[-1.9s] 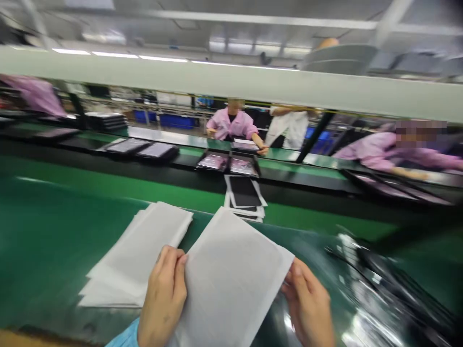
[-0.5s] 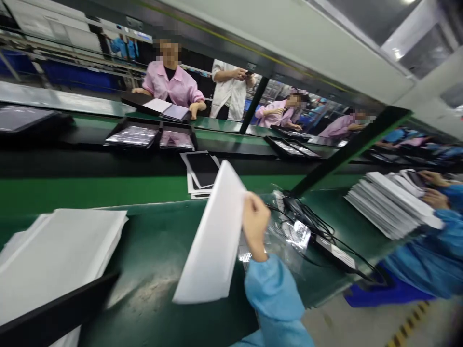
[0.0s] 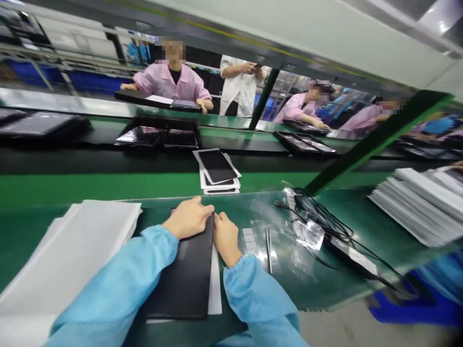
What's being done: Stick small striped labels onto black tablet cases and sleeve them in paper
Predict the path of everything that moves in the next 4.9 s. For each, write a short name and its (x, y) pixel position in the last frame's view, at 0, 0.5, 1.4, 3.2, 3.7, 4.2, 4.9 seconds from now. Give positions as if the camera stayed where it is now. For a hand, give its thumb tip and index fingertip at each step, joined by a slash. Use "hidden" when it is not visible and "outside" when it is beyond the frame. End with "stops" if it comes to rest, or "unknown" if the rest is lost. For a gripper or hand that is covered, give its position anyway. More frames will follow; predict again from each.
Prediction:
black tablet case: (184, 270) (187, 268) (212, 317) hidden hidden hidden hidden
white paper sleeve: (80, 255) (80, 255) (177, 269) (190, 322) stops
white paper sleeve: hidden hidden (69, 267) (69, 267) (69, 267) (98, 266) (181, 224)
left hand: (208, 216)/(203, 218) (177, 232)/(179, 222) (126, 277)/(128, 278) (209, 213)/(203, 215) (40, 267)/(42, 275) (8, 299)/(19, 309) (175, 300)/(172, 270)
right hand: (213, 219)/(210, 220) (217, 214)/(217, 213) (214, 206)/(205, 201) unknown

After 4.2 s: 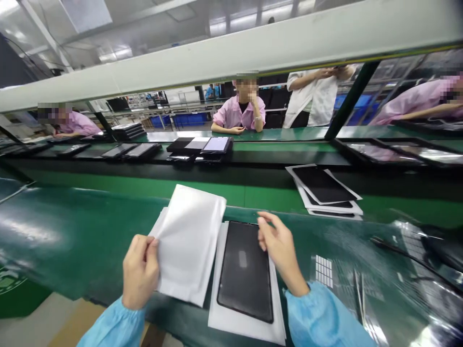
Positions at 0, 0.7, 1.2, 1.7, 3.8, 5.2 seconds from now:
white paper sleeve: (188, 241) (249, 225) (313, 177) (247, 273) (275, 284) hidden
black tablet case: hidden hidden (233, 266) (186, 272) (249, 279) hidden
white paper sleeve: hidden (170, 241) (170, 241) (170, 241) (232, 200) (253, 264)
left hand: (156, 241)/(158, 249) (238, 292)/(236, 266) (195, 271)/(194, 261) (209, 222)/(219, 214) (220, 261)/(219, 244) (180, 214)/(185, 210)
right hand: (256, 217)/(253, 212) (275, 160)/(258, 160) (423, 134)/(386, 123) (268, 223)/(260, 220) (265, 106)/(245, 110) (276, 214)/(268, 215)

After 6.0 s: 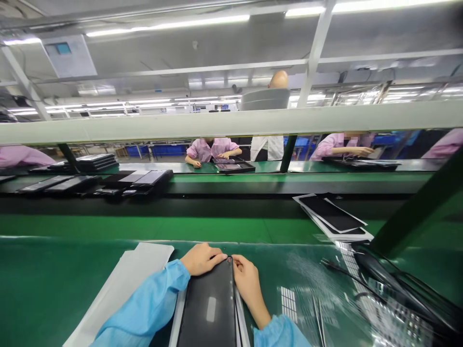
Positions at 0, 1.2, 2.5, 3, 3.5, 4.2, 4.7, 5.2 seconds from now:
white paper sleeve: (130, 280) (130, 280) (130, 280) (116, 307) (155, 298) (139, 260) (245, 270) (239, 346)
left hand: (225, 256)/(219, 263) (229, 253)/(223, 262) (100, 311)/(89, 327) (75, 327)/(80, 336) unknown
right hand: (232, 260)/(226, 260) (235, 258)/(231, 261) (238, 258)/(235, 259) (216, 252)/(216, 250) (192, 230)/(198, 249) (160, 181)/(170, 210) (259, 215)/(260, 222) (230, 261)/(226, 262)

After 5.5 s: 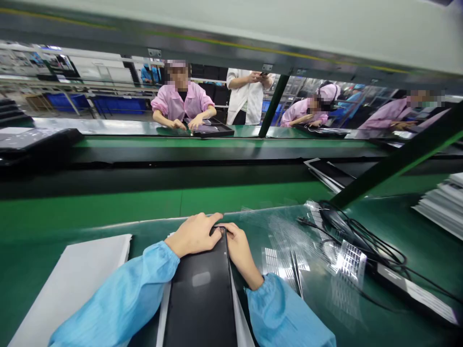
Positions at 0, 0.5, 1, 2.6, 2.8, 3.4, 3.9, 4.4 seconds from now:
black tablet case: (201, 287) (200, 273) (200, 273) hidden hidden hidden hidden hidden
white paper sleeve: (76, 284) (76, 284) (76, 284) (205, 306) (204, 302) (170, 289) (170, 289) hidden
black tablet case: hidden hidden hidden hidden outside (204, 326) stops
white paper sleeve: hidden hidden hidden (71, 323) (71, 323) (71, 323) (78, 327) (141, 337)
right hand: (221, 230)/(214, 229) (226, 226)/(223, 225) (217, 234)/(211, 230) (231, 228)/(228, 236) (221, 228)/(219, 235) unknown

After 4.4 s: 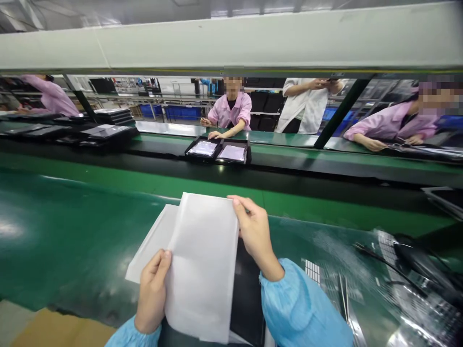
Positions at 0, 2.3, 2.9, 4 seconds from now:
white paper sleeve: (203, 265) (216, 261) stops
white paper sleeve: (152, 243) (164, 234) (264, 259) (246, 273)
left hand: (172, 250)/(170, 266) (140, 230)/(138, 236) (225, 275)/(230, 261) unknown

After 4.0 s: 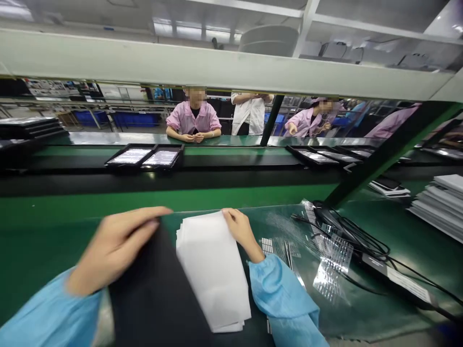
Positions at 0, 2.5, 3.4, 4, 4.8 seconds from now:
white paper sleeve: (216, 268) hidden (248, 209) (272, 222) (287, 233)
black tablet case: hidden hidden (258, 239) (273, 248) (289, 253)
metal tweezers: hidden (320, 281) (317, 296) (310, 296) (306, 290)
right hand: (227, 210)/(223, 214) (315, 272)/(300, 265) (301, 293)/(295, 289) (290, 292)/(289, 291) (287, 285)/(287, 289)

